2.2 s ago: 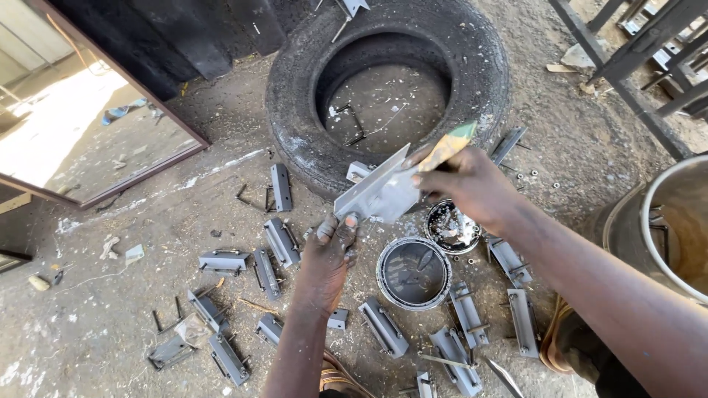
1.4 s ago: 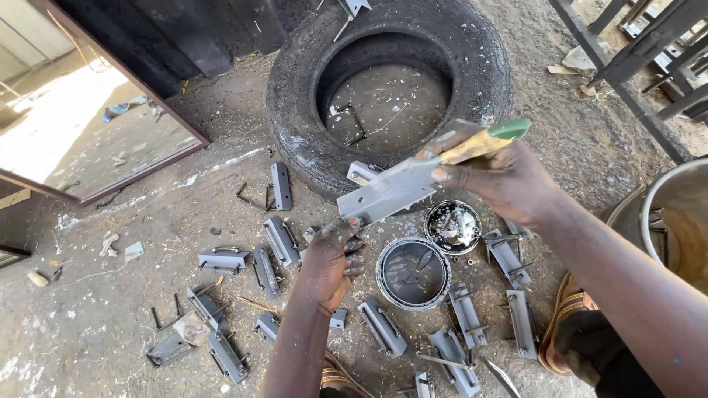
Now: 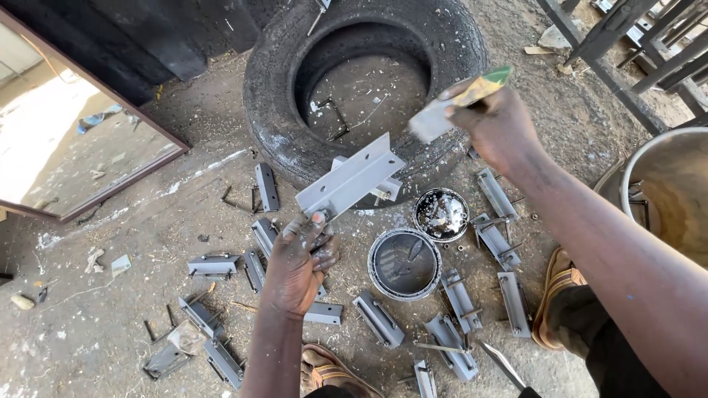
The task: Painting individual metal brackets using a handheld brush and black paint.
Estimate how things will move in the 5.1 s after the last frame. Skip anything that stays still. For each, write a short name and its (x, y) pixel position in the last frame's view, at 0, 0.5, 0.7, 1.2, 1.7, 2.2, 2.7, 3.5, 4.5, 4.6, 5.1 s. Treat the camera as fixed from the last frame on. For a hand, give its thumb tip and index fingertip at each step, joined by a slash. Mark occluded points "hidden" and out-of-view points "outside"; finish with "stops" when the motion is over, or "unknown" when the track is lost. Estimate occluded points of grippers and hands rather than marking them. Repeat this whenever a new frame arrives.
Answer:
paintbrush with green-tipped yellow handle: (459, 103) (436, 145) (429, 159) (443, 145) (438, 151) (451, 148) (438, 336) (444, 346) (489, 207) (488, 206) (476, 183)
grey angle bracket with holes: (350, 179) (326, 215) (307, 212) (261, 214) (198, 240) (257, 231) (351, 222) (291, 211) (391, 247) (401, 245) (393, 255)
square metal U-bolt: (440, 347) (440, 347) (440, 347) (440, 347) (440, 347) (440, 347) (440, 347) hidden (433, 218) (435, 220) (427, 197)
left hand: (322, 215)/(324, 218) (312, 231)/(315, 243) (291, 229)/(294, 241) (236, 235)/(240, 247) (168, 255)/(180, 268) (235, 231)/(229, 256) (311, 232)/(313, 230) (259, 219)/(264, 238) (326, 246)/(327, 248) (338, 237)/(346, 255) (343, 245)/(340, 275)
right hand: (452, 118)/(448, 106) (429, 157)/(433, 154) (424, 175)/(435, 178) (430, 158)/(443, 170) (423, 162)/(434, 152) (433, 158)/(467, 173) (430, 341)/(455, 336) (443, 355)/(438, 345) (452, 216)/(431, 219) (448, 217)/(426, 220) (436, 194)/(443, 223)

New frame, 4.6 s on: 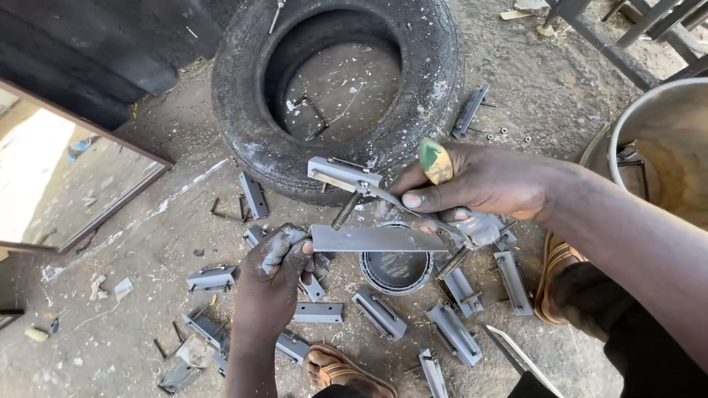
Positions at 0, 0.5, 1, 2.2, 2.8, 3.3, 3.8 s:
paintbrush with green-tipped yellow handle: (454, 190) (439, 168) (420, 176) (392, 194) (594, 134) (665, 290) (672, 180)
grey angle bracket with holes: (374, 240) (368, 251) (335, 204) (336, 210) (348, 220) (416, 222) (463, 223)
square metal U-bolt: (407, 209) (397, 188) (379, 157) (367, 186) (534, 244) (615, 273) (627, 249)
left hand: (308, 241)/(320, 257) (315, 248)/(317, 277) (298, 238)/(308, 244) (313, 238)/(329, 247) (313, 241)/(318, 260) unknown
right hand: (413, 208)/(394, 212) (400, 185)/(412, 213) (390, 188)/(399, 189) (376, 223)/(386, 222) (577, 156)/(586, 148) (634, 283)/(642, 286) (645, 173)/(634, 178)

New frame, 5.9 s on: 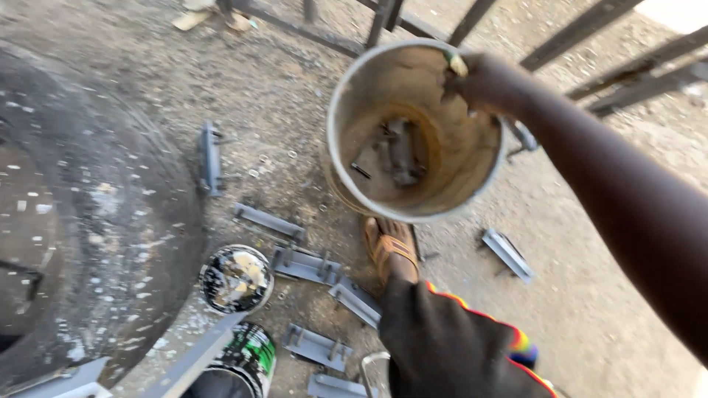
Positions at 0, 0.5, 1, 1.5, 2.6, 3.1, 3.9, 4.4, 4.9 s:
paintbrush with green-tipped yellow handle: (470, 77) (391, 166) (304, 265) (205, 376) outside outside (284, 246) (314, 247) (123, 346)
grey angle bracket with holes: hidden (170, 379) outside outside hidden hidden outside outside outside
square metal U-bolt: (290, 250) (290, 250) (290, 250) (290, 250) (290, 250) (290, 250) (290, 250) (289, 262) (58, 348)
right hand: (444, 85)/(443, 95) (535, 174)/(540, 181) unknown

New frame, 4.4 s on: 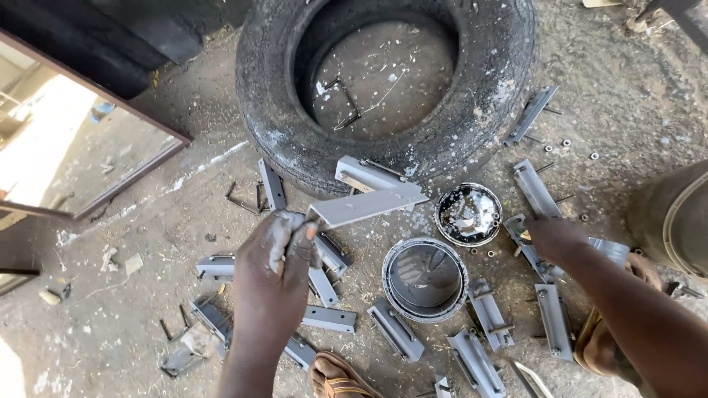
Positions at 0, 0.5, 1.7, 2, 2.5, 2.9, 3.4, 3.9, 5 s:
paintbrush with green-tipped yellow handle: (564, 243) outside (650, 206) (646, 206) (613, 226) (556, 208) (515, 240) (499, 234) (510, 245)
grey angle bracket with holes: (367, 206) (430, 275) (470, 298) (470, 298) (474, 301) (440, 263) (430, 263) (461, 276) (475, 276)
square metal U-bolt: (524, 237) (648, 157) (564, 237) (557, 236) (536, 252) (481, 215) (445, 263) (461, 276) (468, 274)
left hand: (312, 227)/(313, 250) (351, 291)/(349, 287) (379, 303)/(383, 314) (379, 302)/(384, 318) (388, 296)/(387, 310) (375, 268)/(388, 275) (361, 271)/(389, 275) (383, 254)/(398, 276) (470, 335)/(421, 274)
right hand: (548, 244)/(536, 225) (644, 135)/(636, 161) (573, 229)/(558, 246) (566, 229)/(558, 246) (548, 255)/(509, 238) (504, 215)/(468, 183) (471, 278)/(448, 232) (469, 258)/(470, 246) (467, 261)/(491, 261)

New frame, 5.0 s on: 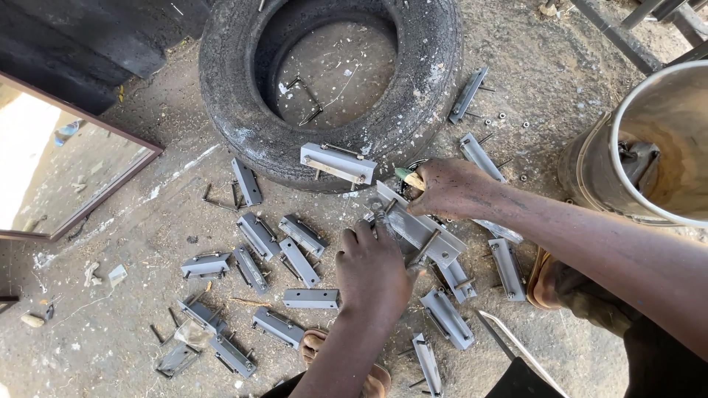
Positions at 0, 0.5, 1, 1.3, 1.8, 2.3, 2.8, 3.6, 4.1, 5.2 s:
paintbrush with green-tipped yellow handle: (442, 195) (451, 190) (447, 193) (442, 190) (401, 193) (420, 166) (455, 161) (381, 238) (402, 222) (410, 226)
grey angle bracket with holes: (418, 224) (402, 200) (399, 210) (383, 223) (398, 232) (381, 200) (341, 196) (258, 196) (271, 200) (322, 193)
square metal U-bolt: (412, 223) (396, 203) (392, 211) (381, 223) (396, 230) (374, 198) (348, 187) (265, 184) (279, 187) (332, 179)
left hand: (419, 273)/(374, 229) (388, 250)/(344, 213) (402, 251)/(351, 208) (385, 258)/(353, 213) (382, 257)/(369, 218) (363, 229)/(357, 222) (313, 215)/(312, 210) (226, 212)/(224, 204) (237, 216)/(235, 210) (285, 213)/(284, 196)
right hand: (409, 212)/(430, 211) (402, 187)/(418, 185) (400, 195)/(409, 190) (394, 195)/(397, 176) (393, 202)/(382, 185) (400, 170)/(408, 165) (418, 141)/(423, 159) (370, 242)/(381, 249) (406, 222)/(416, 228) (418, 222)/(419, 221)

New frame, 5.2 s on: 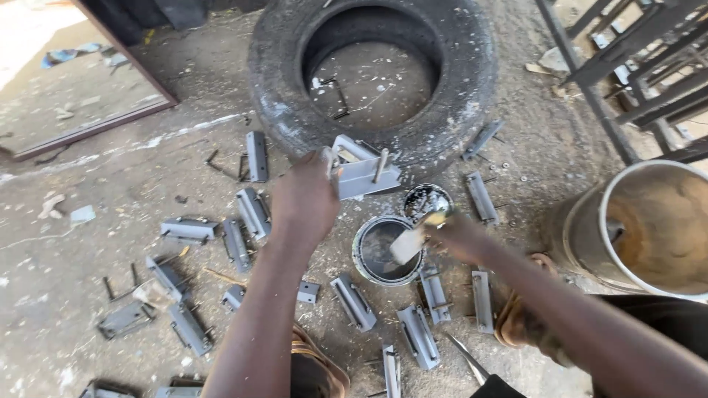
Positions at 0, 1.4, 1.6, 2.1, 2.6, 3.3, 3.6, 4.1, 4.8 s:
paintbrush with green-tipped yellow handle: (420, 234) (463, 159) (467, 148) (473, 155) (480, 138) (493, 142) (468, 152) (472, 149) (475, 150)
grey angle bracket with holes: (366, 177) (383, 175) (388, 173) (390, 173) (393, 172) (391, 169) (392, 160) (407, 152) (388, 174)
square metal U-bolt: (379, 167) (398, 166) (402, 162) (404, 163) (408, 162) (406, 159) (405, 146) (420, 138) (390, 150)
left hand: (329, 185)/(327, 170) (345, 181)/(344, 177) (350, 178)/(349, 173) (351, 170)/(347, 162) (357, 168)/(355, 168) (356, 170)/(354, 175) (369, 172)/(363, 179) (389, 169)/(383, 176) (377, 183)/(373, 193)
right hand: (431, 232)/(429, 232) (480, 165)/(466, 151) (485, 161)/(472, 145) (489, 163)/(472, 151) (493, 153)/(477, 138) (501, 134)/(497, 137) (479, 145)/(471, 144) (481, 147)/(480, 137) (479, 157)/(471, 149)

